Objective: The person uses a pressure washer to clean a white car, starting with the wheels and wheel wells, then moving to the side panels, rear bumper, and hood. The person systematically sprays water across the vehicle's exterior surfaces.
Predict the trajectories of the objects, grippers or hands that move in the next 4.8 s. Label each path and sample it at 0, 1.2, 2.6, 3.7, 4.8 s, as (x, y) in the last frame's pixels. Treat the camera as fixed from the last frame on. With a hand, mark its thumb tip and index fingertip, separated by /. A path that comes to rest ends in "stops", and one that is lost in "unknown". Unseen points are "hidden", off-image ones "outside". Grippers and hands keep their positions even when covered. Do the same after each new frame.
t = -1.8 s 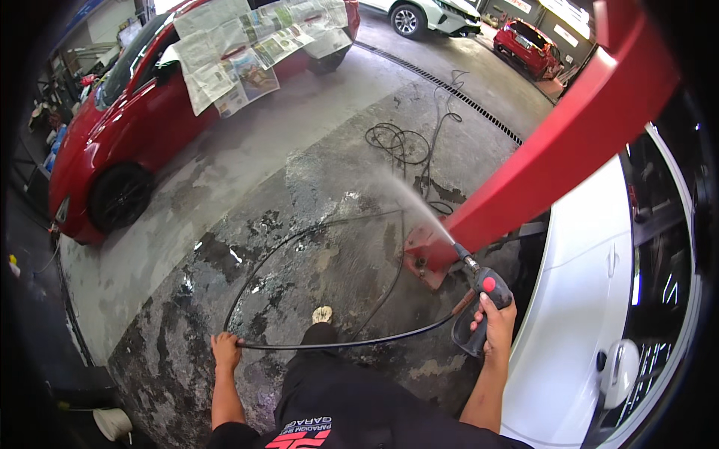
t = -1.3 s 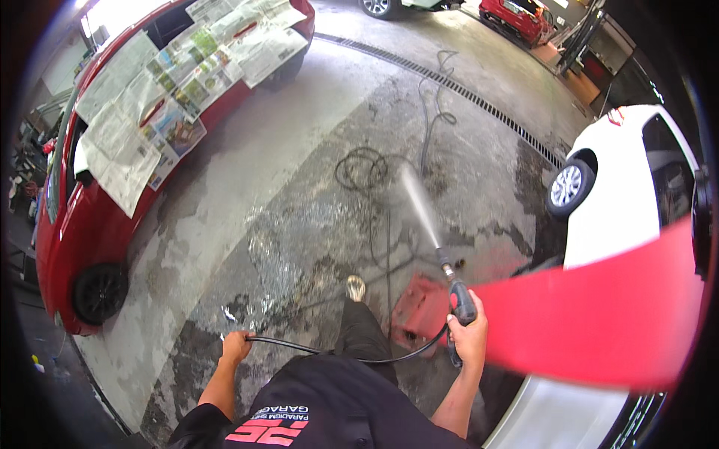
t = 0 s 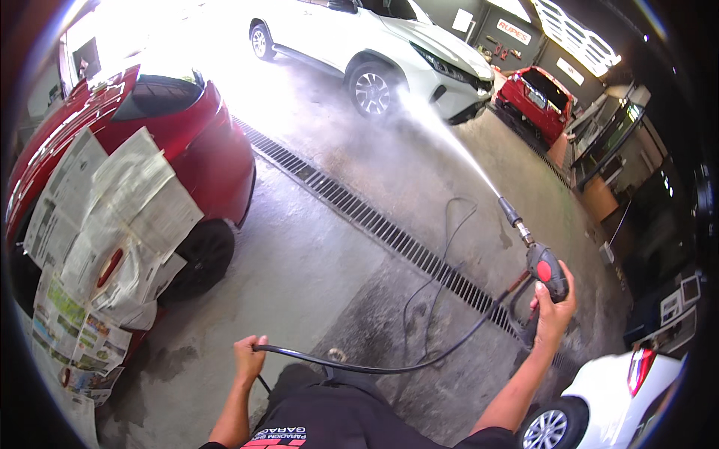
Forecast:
black and red pressure washer gun: (543, 267) (400, 30) (364, 31) (365, 31) (376, 34)
long black pressure hose: (376, 370) (366, 63) (334, 48) (336, 50) (340, 56)
left hand: (264, 335)/(253, 351) (317, 70)/(314, 72) (309, 41)/(304, 42) (311, 47)/(306, 48) (314, 55)/(308, 54)
right hand: (543, 285)/(561, 262) (401, 33)/(404, 28) (362, 33)/(368, 29) (363, 33)/(368, 29) (368, 36)/(377, 35)

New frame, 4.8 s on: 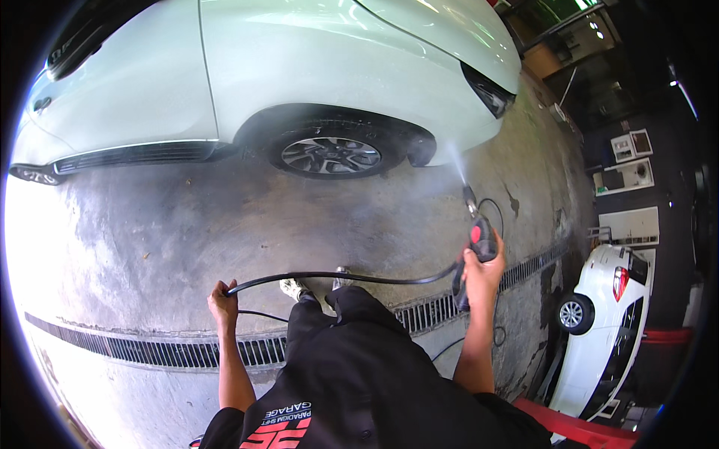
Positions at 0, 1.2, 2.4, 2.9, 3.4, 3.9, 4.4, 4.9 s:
black and red pressure washer gun: (480, 236) (429, 236) (377, 204) (388, 213) (378, 231) (356, 245) (361, 238) (361, 235)
long black pressure hose: (337, 275) (335, 294) (307, 231) (307, 238) (320, 237) (301, 248) stops
left hand: (233, 281)/(226, 296) (259, 322)/(253, 335) (255, 246)/(248, 258) (251, 252)/(243, 262) (319, 226)/(316, 220) (337, 193)/(345, 200) (331, 190)/(344, 192) (343, 234)/(340, 226)
right hand: (461, 253)/(479, 227) (431, 258)/(439, 228) (361, 216)/(383, 204) (373, 223)/(397, 213) (367, 251)/(388, 235) (354, 274)/(367, 252) (361, 264)/(370, 242) (363, 258)/(372, 234)

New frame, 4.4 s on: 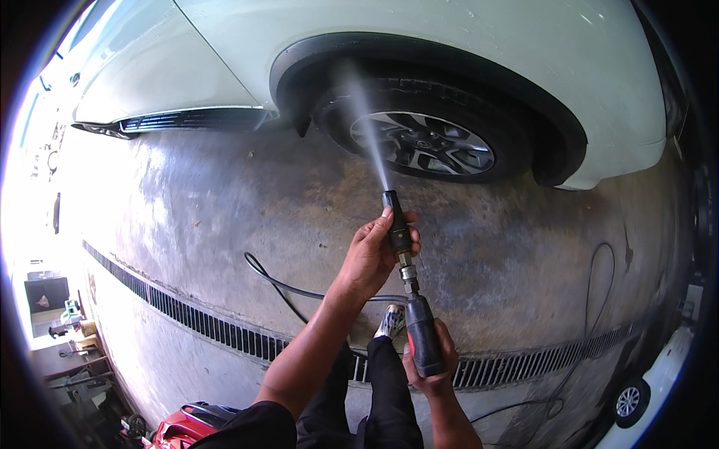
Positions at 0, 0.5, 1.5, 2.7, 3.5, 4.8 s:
black and red pressure washer gun: (418, 312) (421, 304) (367, 301) (422, 204) (427, 226) (505, 255)
long black pressure hose: (315, 295) (309, 293) (266, 270) (385, 201) (391, 204) (426, 226)
left hand: (384, 209)/(414, 216) (391, 294)/(400, 266) (340, 199)/(354, 205) (326, 182)/(312, 193) (359, 185)/(348, 194) (356, 187)/(346, 194)
right hand: (405, 351)/(434, 320) (410, 345)/(442, 310) (361, 340)/(385, 311) (418, 237)/(428, 215) (415, 246)/(421, 240) (483, 261)/(514, 254)

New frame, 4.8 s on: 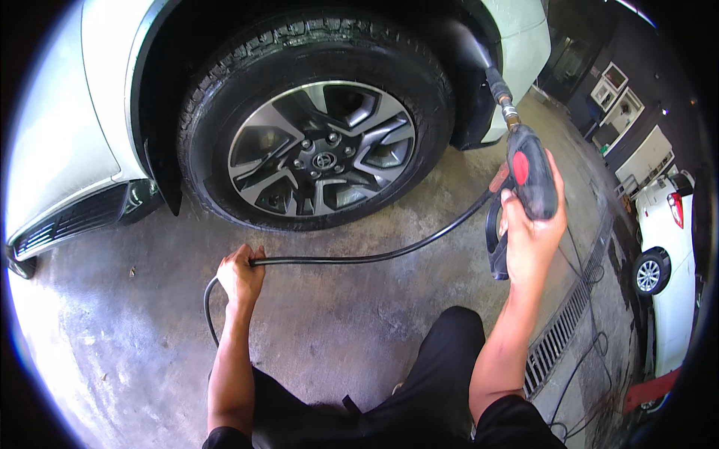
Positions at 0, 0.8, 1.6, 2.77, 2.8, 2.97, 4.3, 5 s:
black and red pressure washer gun: (526, 163) (471, 108) outside (267, 29) (264, 23) (208, 32) outside (129, 44)
long black pressure hose: (376, 258) (355, 230) (350, 236) (311, 243) (307, 243) (307, 274) (297, 334) (294, 335)
left hand: (260, 250)/(249, 264) (255, 247)/(245, 261) (235, 247)/(227, 264) (224, 254)/(216, 271) (221, 256)/(213, 273) (214, 277)/(206, 294) (221, 436)/outside (222, 445)/outside
right hand: (505, 198)/(533, 155) (448, 137)/(480, 96) (423, 3)/outside (286, 62)/(272, 21) (279, 58)/(264, 17) (215, 50)/(200, 22) outside (143, 40)/(147, 31)

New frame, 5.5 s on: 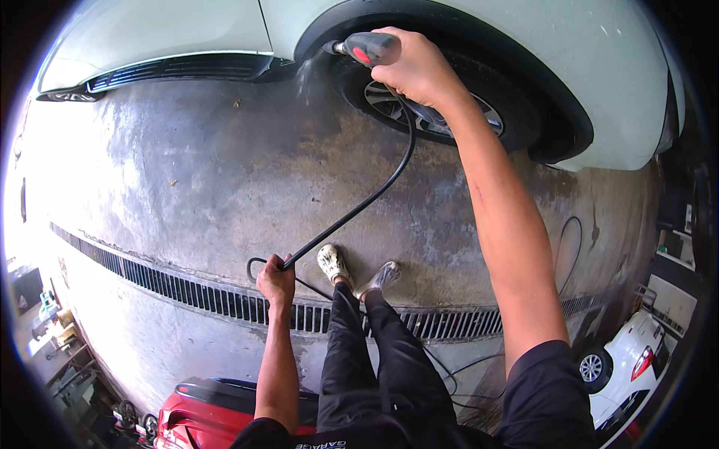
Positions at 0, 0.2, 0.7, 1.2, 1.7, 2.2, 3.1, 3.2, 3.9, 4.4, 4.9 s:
black and red pressure washer gun: (366, 49) (364, 51) (290, 114) (273, 110) (271, 119) (282, 108) (280, 95) (281, 95) (277, 100) (282, 105) (267, 110)
long black pressure hose: (359, 208) (360, 207) (327, 228) (308, 227) (305, 229) (316, 225) (313, 218) stops
left hand: (290, 254)/(281, 269) (291, 253)/(281, 267) (278, 265)/(271, 277) (261, 266)/(256, 275) (256, 268)/(251, 275) (268, 261)/(261, 271) (270, 252)/(264, 264) stops
right hand: (378, 73)/(370, 45) (377, 74)/(370, 46) (297, 147)/(302, 100) (280, 139)/(285, 97) (279, 146)/(282, 107) (288, 133)/(292, 89) (288, 121)/(289, 78) (289, 121)/(290, 79) (287, 126)/(288, 84) (291, 130)/(292, 85) (280, 136)/(275, 93)

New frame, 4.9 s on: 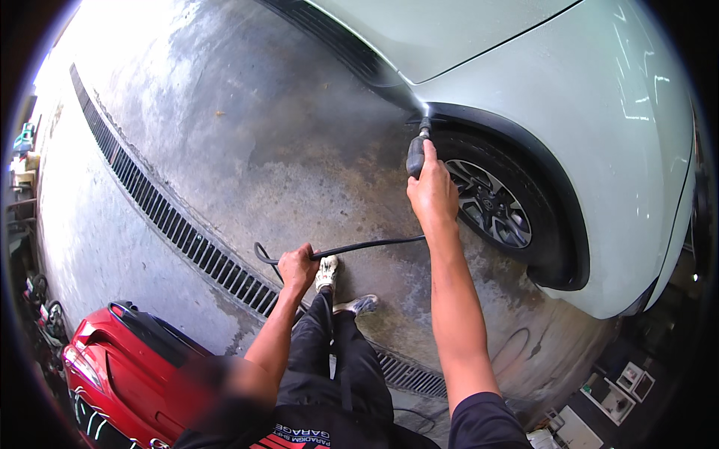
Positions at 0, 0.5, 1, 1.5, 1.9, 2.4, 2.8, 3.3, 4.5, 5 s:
black and red pressure washer gun: (418, 153) (431, 150) (427, 148) (431, 150) (435, 152) (440, 174) (517, 193) (545, 186) (540, 172) (538, 172)
long black pressure hose: (371, 244) (379, 242) (378, 240) (377, 239) (380, 242) (392, 255) (437, 274) (469, 271) (473, 264) (475, 264)
left hand: (319, 252)/(308, 258) (324, 250)/(314, 257) (326, 249)/(315, 255) (324, 248)/(314, 254) (326, 249)/(315, 256) (331, 260)/(323, 265) (360, 287)/(350, 294) (398, 298)/(389, 309) (410, 295)/(399, 307) (412, 296)/(402, 307)
right hand: (416, 180)/(432, 144) (428, 174)/(446, 142) (424, 171)/(442, 139) unknown

